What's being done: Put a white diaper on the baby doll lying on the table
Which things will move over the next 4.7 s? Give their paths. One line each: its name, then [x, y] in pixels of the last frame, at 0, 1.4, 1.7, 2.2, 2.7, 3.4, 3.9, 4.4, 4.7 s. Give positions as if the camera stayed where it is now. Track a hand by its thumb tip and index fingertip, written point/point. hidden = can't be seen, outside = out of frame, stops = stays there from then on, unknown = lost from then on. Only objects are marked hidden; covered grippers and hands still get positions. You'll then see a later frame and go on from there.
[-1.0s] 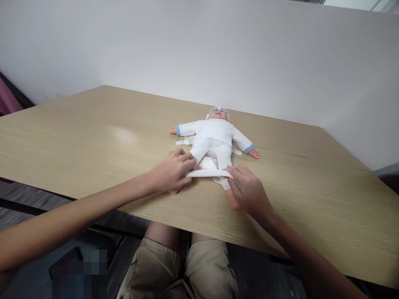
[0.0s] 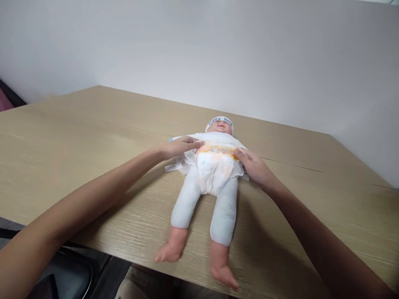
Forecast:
white diaper with orange print: [213, 168] [212, 175] [212, 177] [215, 174] [207, 169] [205, 169] [209, 170] stops
left hand: [207, 144]/[198, 154] [239, 175]/[237, 158] [237, 173]/[234, 158] [221, 162]/[230, 151] [181, 166]/[174, 164] [186, 144]/[177, 151] [202, 143]/[204, 146] [199, 145]/[196, 144] [201, 201]/[202, 199]
right hand: [233, 148]/[230, 157] [242, 162]/[245, 170] [232, 161]/[233, 161] [240, 174]/[229, 158] [216, 158]/[213, 151] [200, 156]/[200, 144] [209, 146]/[206, 140] [215, 145]/[212, 137] [217, 194]/[220, 199]

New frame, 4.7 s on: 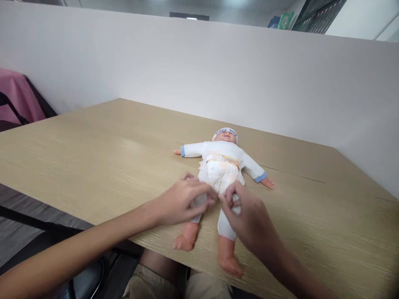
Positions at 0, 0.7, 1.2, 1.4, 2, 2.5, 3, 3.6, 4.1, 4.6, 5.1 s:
left hand: [211, 200]/[211, 198] [212, 190]/[203, 192] [209, 188]/[208, 188] [209, 188]/[207, 188] [210, 187]/[210, 186] [214, 183]/[211, 180] [214, 183]/[206, 179] [214, 186]/[210, 184] [211, 179]/[211, 179] [211, 176]/[209, 177] [203, 177]/[205, 175]
right hand: [225, 195]/[227, 199] [225, 193]/[222, 195] [225, 197]/[220, 193] [225, 196]/[222, 193] [223, 196]/[224, 193] [222, 195]/[224, 193] [225, 193]/[228, 188] [226, 193]/[227, 193] [227, 188]/[229, 194] [226, 186]/[230, 193] [239, 196]/[234, 188]

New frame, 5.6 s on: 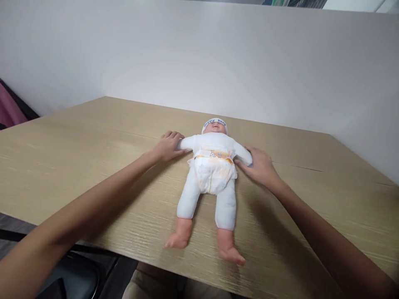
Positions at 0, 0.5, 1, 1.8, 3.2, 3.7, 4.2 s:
baby doll in white outfit: [213, 161] [232, 187] outside outside outside outside outside
white diaper with orange print: [213, 172] [241, 205] outside outside outside hidden hidden
left hand: [189, 150]/[183, 140] [188, 170]/[173, 164] outside outside outside outside outside
right hand: [239, 159]/[243, 149] [255, 163]/[250, 152] outside outside outside unknown

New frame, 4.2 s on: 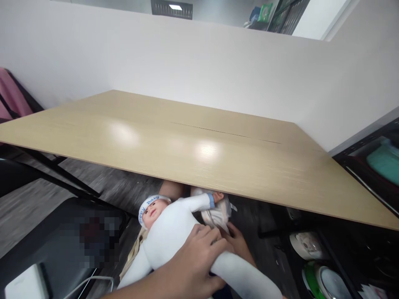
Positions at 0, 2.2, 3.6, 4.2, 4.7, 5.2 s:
baby doll in white outfit: [184, 248] [182, 248] [207, 243] [212, 199] [210, 168] [208, 145]
left hand: [223, 278]/[231, 255] [221, 293]/[227, 259] [158, 222]/[163, 195] [171, 172]/[170, 162] [180, 149]/[173, 144] [186, 131]/[179, 127]

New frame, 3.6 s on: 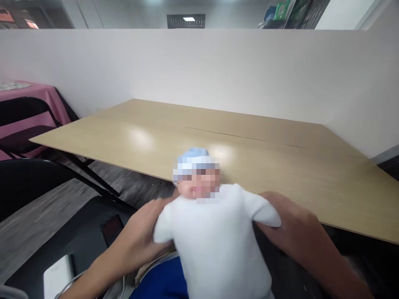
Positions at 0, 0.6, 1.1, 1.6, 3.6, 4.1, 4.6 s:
baby doll in white outfit: [224, 257] [228, 209] [224, 175] [222, 150] [222, 132] stops
white diaper with orange print: [221, 228] [221, 228] [221, 228] [221, 228] [221, 228] [220, 236] [221, 231]
left hand: [174, 229]/[178, 201] [186, 178]/[184, 167] [194, 154]/[187, 149] [200, 136]/[193, 132] [209, 217]/[208, 223] [226, 216]/[221, 216] [221, 245]/[217, 226]
right hand: [258, 211]/[258, 208] [263, 193]/[266, 190] unknown

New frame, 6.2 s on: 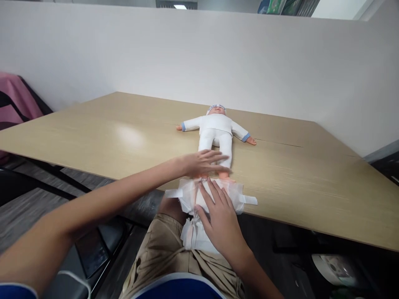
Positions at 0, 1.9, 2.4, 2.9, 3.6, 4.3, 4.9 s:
baby doll in white outfit: [216, 130] [216, 112] [213, 116] [215, 127] [212, 121] stops
white diaper with orange print: [204, 212] hidden [208, 152] [208, 152] [208, 152] [210, 144] [213, 127]
left hand: [205, 168]/[228, 169] [234, 120]/[240, 111] [226, 148]/[234, 137] [188, 165]/[202, 153] [177, 158]/[201, 155] [197, 154]/[198, 153] [209, 114]/[206, 120]

